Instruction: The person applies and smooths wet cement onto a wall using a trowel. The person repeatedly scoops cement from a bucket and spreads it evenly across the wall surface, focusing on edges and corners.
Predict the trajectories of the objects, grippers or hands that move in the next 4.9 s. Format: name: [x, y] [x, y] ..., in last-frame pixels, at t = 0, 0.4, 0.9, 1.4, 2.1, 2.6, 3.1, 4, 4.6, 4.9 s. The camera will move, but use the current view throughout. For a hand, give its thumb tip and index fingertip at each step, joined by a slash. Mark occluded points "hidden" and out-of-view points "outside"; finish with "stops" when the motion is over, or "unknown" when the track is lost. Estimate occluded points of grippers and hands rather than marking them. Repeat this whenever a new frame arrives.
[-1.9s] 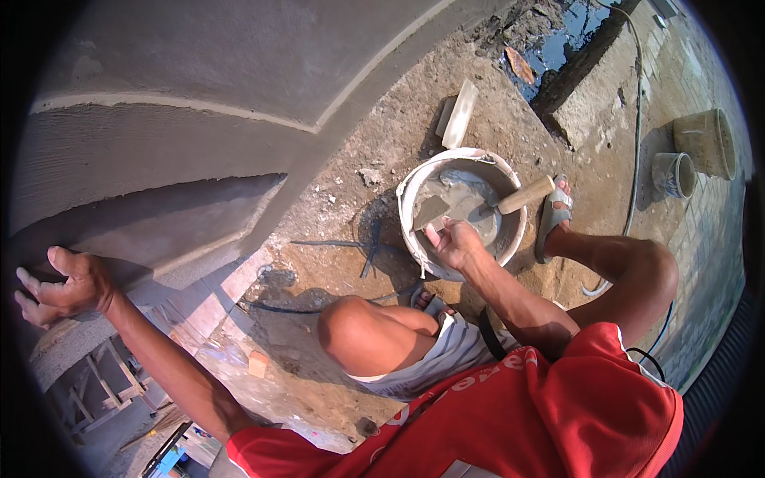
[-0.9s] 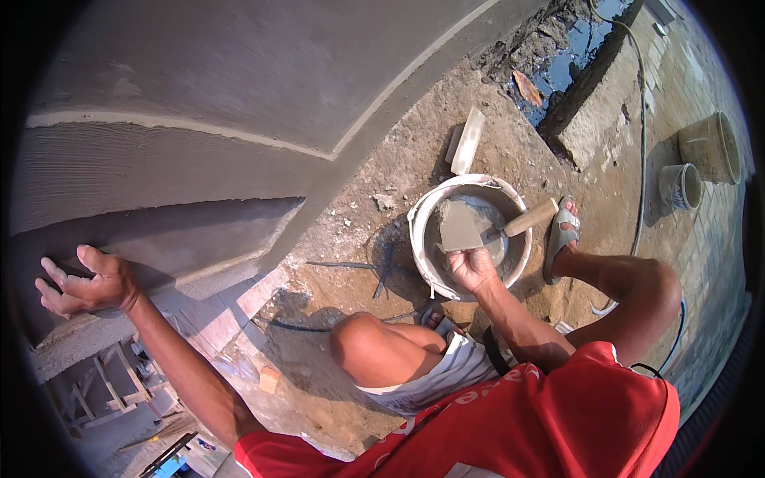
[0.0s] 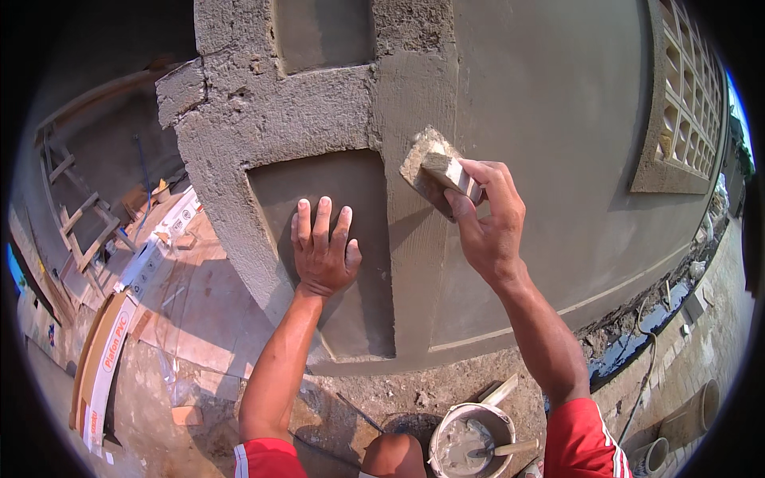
small rectangular plastering trowel with block handle: [440, 174] [443, 130] [447, 116] [463, 22] [426, 273] [437, 60] [428, 276] [406, 268] [438, 125] [419, 132]
right hand: [458, 194]/[461, 164] [473, 145]/[454, 131] [473, 130]/[455, 110] [481, 28]/[468, 1] [447, 289]/[422, 281] [464, 63]/[450, 35] [439, 294]/[426, 286] [421, 287]/[408, 276] [463, 126]/[450, 101] [456, 130]/[437, 108]

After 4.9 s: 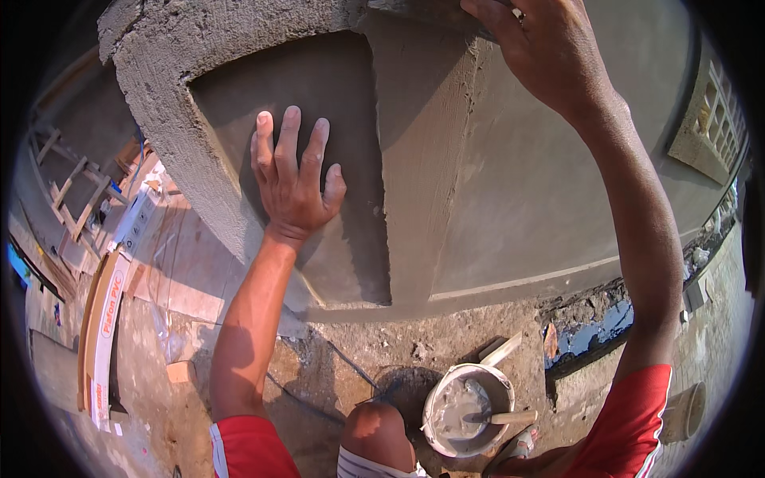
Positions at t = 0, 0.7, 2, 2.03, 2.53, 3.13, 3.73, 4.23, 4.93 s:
small rectangular plastering trowel with block handle: [430, 12] [422, 309] outside outside [429, 193] [440, 176] outside [414, 261] [461, 293]
right hand: [485, 15]/outside [434, 315]/[422, 301] outside outside [457, 208]/[433, 191] [461, 194]/[437, 180] outside [430, 278]/[412, 265] [475, 300]/[454, 282]

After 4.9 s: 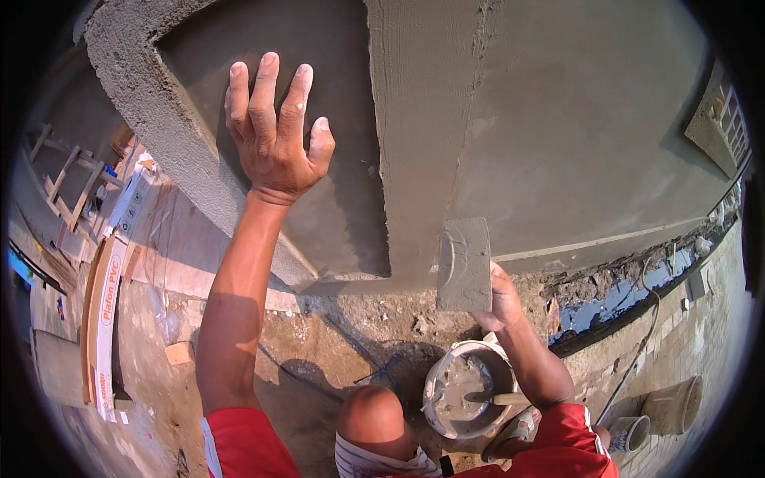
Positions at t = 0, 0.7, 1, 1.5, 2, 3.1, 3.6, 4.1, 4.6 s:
small rectangular plastering trowel with block handle: [465, 265] [510, 140] [527, 53] outside outside [496, 145] outside [516, 124] [508, 8]
left hand: [316, 118]/[307, 68] [302, 126]/[285, 74] [304, 125]/[286, 77] [318, 124]/[293, 78] [319, 124]/[297, 78] [303, 126]/[285, 79] [307, 124]/[281, 77] [305, 125]/[287, 77] [316, 124]/[293, 77]
right hand: [481, 274]/[457, 253] [535, 150]/[517, 111] [556, 67]/[534, 30] [533, 7]/outside outside [508, 159]/[511, 116] outside [532, 142]/[532, 99] [534, 18]/outside

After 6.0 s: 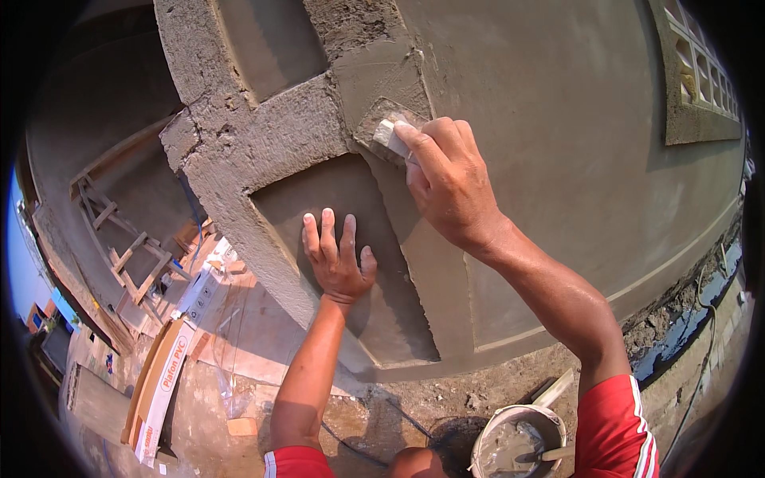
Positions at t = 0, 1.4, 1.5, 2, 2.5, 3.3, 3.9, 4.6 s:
small rectangular plastering trowel with block handle: [391, 135] [408, 77] [422, 140] [491, 202] [453, 109] [467, 142] [449, 258] [481, 203]
right hand: [418, 164]/[404, 131] [443, 65]/[407, 48] [453, 138]/[418, 128] [504, 202]/[502, 164] [464, 112]/[465, 76] [487, 154]/[480, 122] [470, 273]/[445, 262] [491, 207]/[494, 170]

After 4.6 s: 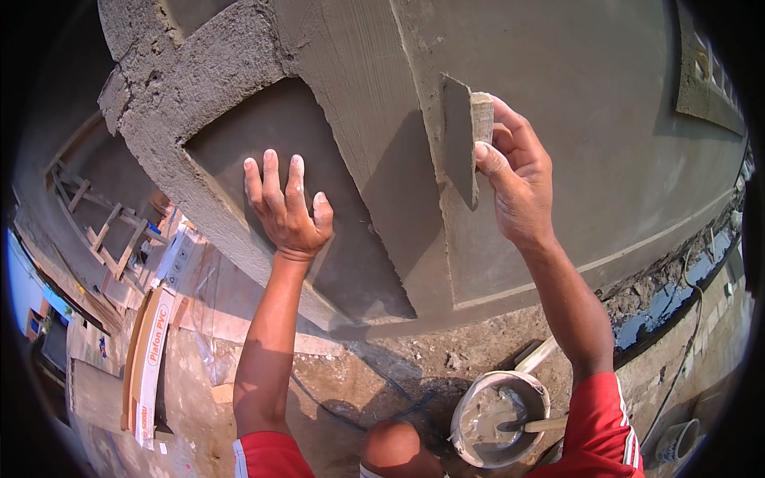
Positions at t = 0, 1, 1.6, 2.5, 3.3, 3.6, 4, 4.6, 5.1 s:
small rectangular plastering trowel with block handle: [464, 139] [471, 240] [402, 278] [487, 250] [482, 262] [453, 98] [434, 223] [470, 77] [439, 94]
right hand: [476, 144]/[481, 101] [473, 257]/[481, 230] [420, 297]/[415, 275] [491, 255]/[501, 222] [486, 267]/[489, 240] [482, 111]/[471, 75] [455, 238]/[427, 228] [481, 80]/[485, 45] [446, 101]/[450, 58]

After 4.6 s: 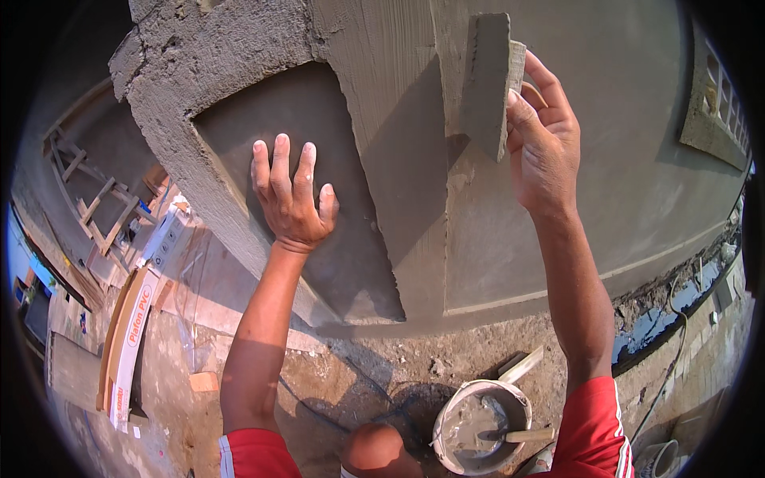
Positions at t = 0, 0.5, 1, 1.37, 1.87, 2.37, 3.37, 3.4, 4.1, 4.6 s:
small rectangular plastering trowel with block handle: [493, 86] [461, 98] [499, 68] outside [444, 243] [472, 286] [500, 200] [495, 192] [494, 274] [440, 224]
right hand: [506, 91]/[510, 57] [468, 106]/[475, 66] [517, 75]/[515, 42] [470, 2]/outside [455, 256]/[458, 228] [482, 294]/[478, 270] [496, 220]/[513, 183] [499, 208]/[515, 170] [494, 285]/[503, 259] [461, 238]/[439, 225]

